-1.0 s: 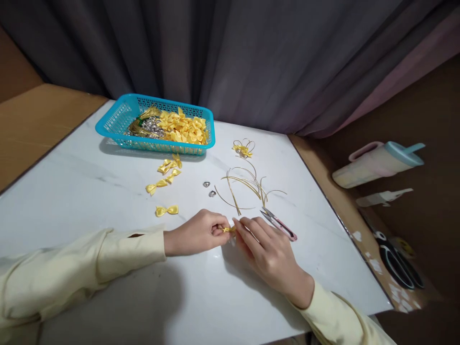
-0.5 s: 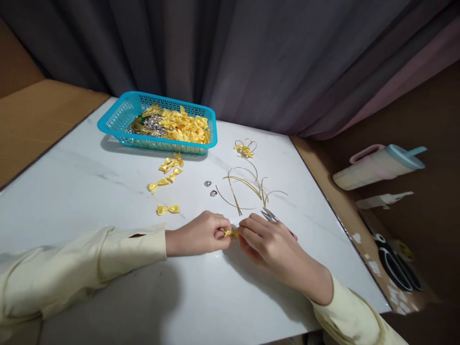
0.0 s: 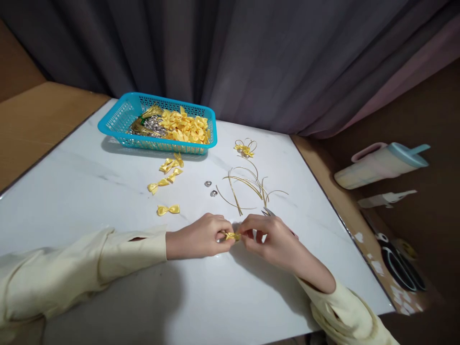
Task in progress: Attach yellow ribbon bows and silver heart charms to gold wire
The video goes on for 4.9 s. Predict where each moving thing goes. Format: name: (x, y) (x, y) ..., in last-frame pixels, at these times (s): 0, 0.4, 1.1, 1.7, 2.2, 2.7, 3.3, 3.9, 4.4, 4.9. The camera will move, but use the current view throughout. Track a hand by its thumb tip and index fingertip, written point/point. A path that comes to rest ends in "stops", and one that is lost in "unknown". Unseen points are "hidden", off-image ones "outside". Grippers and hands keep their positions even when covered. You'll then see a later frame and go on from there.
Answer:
yellow ribbon bow with gold wire and heart charm: (233, 236) (231, 235) (233, 232) (229, 234) (229, 236) (232, 233) (232, 230) (229, 217) (229, 223) (229, 232)
left hand: (229, 238)/(221, 242) (229, 236)/(220, 243) (230, 235)/(220, 241) (226, 236)/(217, 239) (229, 239)/(219, 245) (228, 235)/(216, 239) (227, 234)/(218, 239) (227, 221)/(222, 229) (228, 227)/(215, 231) (229, 238)/(217, 239)
right hand: (247, 236)/(238, 241) (245, 236)/(233, 239) (245, 239)/(238, 245) (246, 238)/(234, 244) (244, 235)/(232, 245) (249, 242)/(238, 251) (239, 240)/(240, 241) (241, 228)/(233, 230) (241, 221)/(233, 226) (246, 229)/(232, 234)

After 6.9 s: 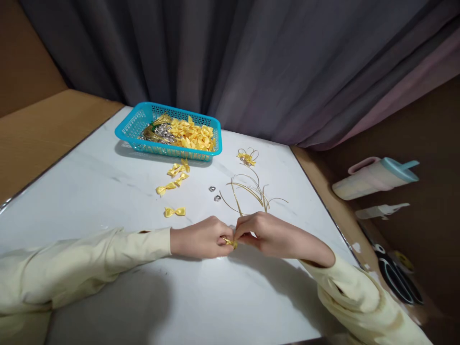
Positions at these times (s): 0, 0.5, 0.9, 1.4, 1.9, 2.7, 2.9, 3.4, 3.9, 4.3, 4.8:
yellow ribbon bow with gold wire and heart charm: (231, 242) (231, 243) (231, 243) (233, 242) (232, 243) (233, 239) (233, 240) (232, 240) (233, 240) (232, 237) (232, 229)
left hand: (227, 245)/(218, 244) (228, 245)/(218, 245) (228, 246)/(218, 245) (228, 246)/(218, 243) (226, 247)/(218, 246) (227, 242)/(217, 241) (225, 244)/(218, 242) (225, 245)/(217, 241) (228, 246)/(217, 241) (230, 242)/(219, 243) (229, 234)/(220, 238)
right hand: (244, 238)/(233, 249) (249, 238)/(234, 247) (249, 238)/(234, 246) (251, 241)/(239, 250) (245, 238)/(237, 248) (246, 240)/(241, 247) (245, 239)/(245, 250) (247, 241)/(243, 247) (246, 240)/(245, 247) (246, 242)/(238, 249) (238, 234)/(240, 240)

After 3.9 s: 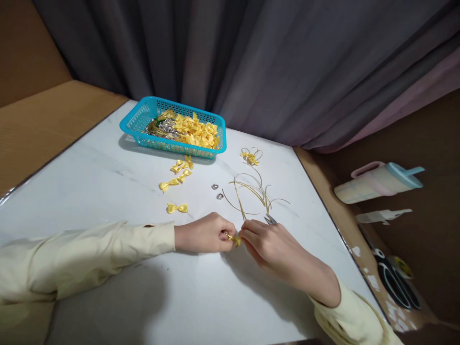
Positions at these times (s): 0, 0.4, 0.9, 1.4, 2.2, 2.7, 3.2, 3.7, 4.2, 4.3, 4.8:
yellow ribbon bow with gold wire and heart charm: (235, 239) (235, 235) (234, 228) (234, 222) (233, 233) (234, 239) (234, 238) (236, 226) (242, 215) (244, 216) (246, 211)
left hand: (230, 245)/(219, 238) (232, 241)/(221, 240) (232, 232)/(222, 236) (231, 226)/(221, 230) (231, 238)/(223, 239) (232, 243)/(219, 241) (233, 241)/(222, 243) (235, 231)/(226, 236) (244, 220)/(236, 228) (246, 220)/(238, 229) (247, 215)/(240, 224)
right hand: (248, 239)/(247, 246) (249, 242)/(240, 247) (241, 232)/(243, 238) (241, 233)/(242, 240) (247, 234)/(234, 235) (244, 233)/(235, 244) (245, 235)/(239, 245) (250, 237)/(243, 240) (239, 236)/(249, 240) (241, 234)/(247, 243) (241, 224)/(244, 240)

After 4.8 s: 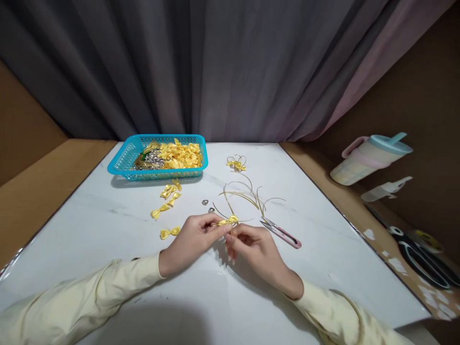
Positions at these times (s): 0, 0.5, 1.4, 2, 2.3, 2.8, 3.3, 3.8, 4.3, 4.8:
yellow ribbon bow with gold wire and heart charm: (229, 221) (232, 222) (231, 220) (238, 247) (237, 245) (239, 250) (238, 260) (230, 238) (228, 238) (232, 230)
left hand: (229, 226)/(226, 236) (232, 222)/(228, 234) (232, 222)/(225, 235) (240, 247)/(228, 258) (240, 245)/(230, 256) (242, 250)/(234, 262) (242, 262)/(231, 270) (229, 244)/(221, 257) (223, 249)/(218, 260) (234, 232)/(227, 236)
right hand: (225, 236)/(232, 252) (226, 237)/(234, 254) (229, 230)/(243, 228) (238, 227)/(245, 212) (237, 225)/(245, 211) (243, 220)/(254, 208) (245, 212)/(256, 204) (242, 229)/(240, 212) (237, 243)/(239, 230) (244, 207)/(245, 203)

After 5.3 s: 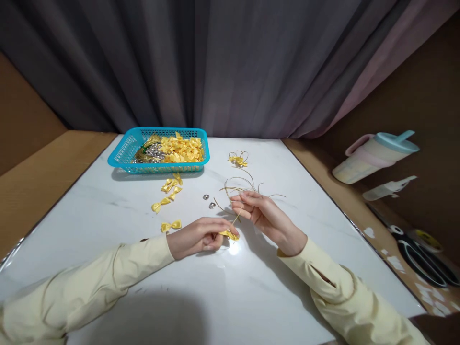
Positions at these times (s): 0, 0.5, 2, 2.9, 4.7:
yellow ribbon bow with gold wire and heart charm: (230, 234) (229, 237) (219, 215) (213, 214) (213, 214)
pink-handled thread snips: hidden hidden (232, 215) (252, 226) (252, 226)
left hand: (230, 227)/(237, 235) (230, 229)/(237, 240) (220, 204)/(228, 204) stops
right hand: (239, 195)/(240, 195) (237, 195)/(238, 196) (232, 219)/(238, 223) unknown

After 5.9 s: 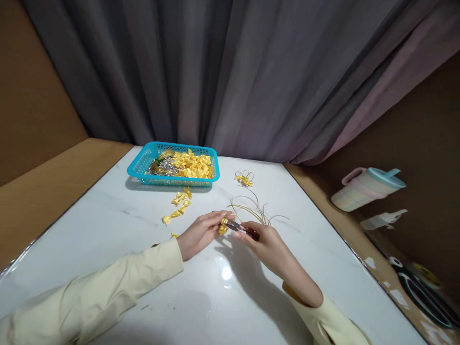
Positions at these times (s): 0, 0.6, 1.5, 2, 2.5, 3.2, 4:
yellow ribbon bow with gold wire and heart charm: (223, 226) (224, 229) (229, 236) (227, 240) (227, 240) (220, 237) (214, 242)
pink-handled thread snips: (241, 229) (236, 228) (237, 229) (281, 238) (281, 232) (292, 247) (292, 247)
left hand: (227, 213)/(233, 213) (228, 215)/(236, 215) (231, 216)/(238, 217) (220, 212)/(222, 207) outside (224, 240)/(219, 247) (220, 239)/(212, 243)
right hand: (234, 229)/(240, 238) (232, 228)/(236, 240) (231, 226)/(235, 241) (279, 239)/(287, 252) (274, 233)/(271, 233) (222, 247)/(218, 248) (230, 244)/(225, 244)

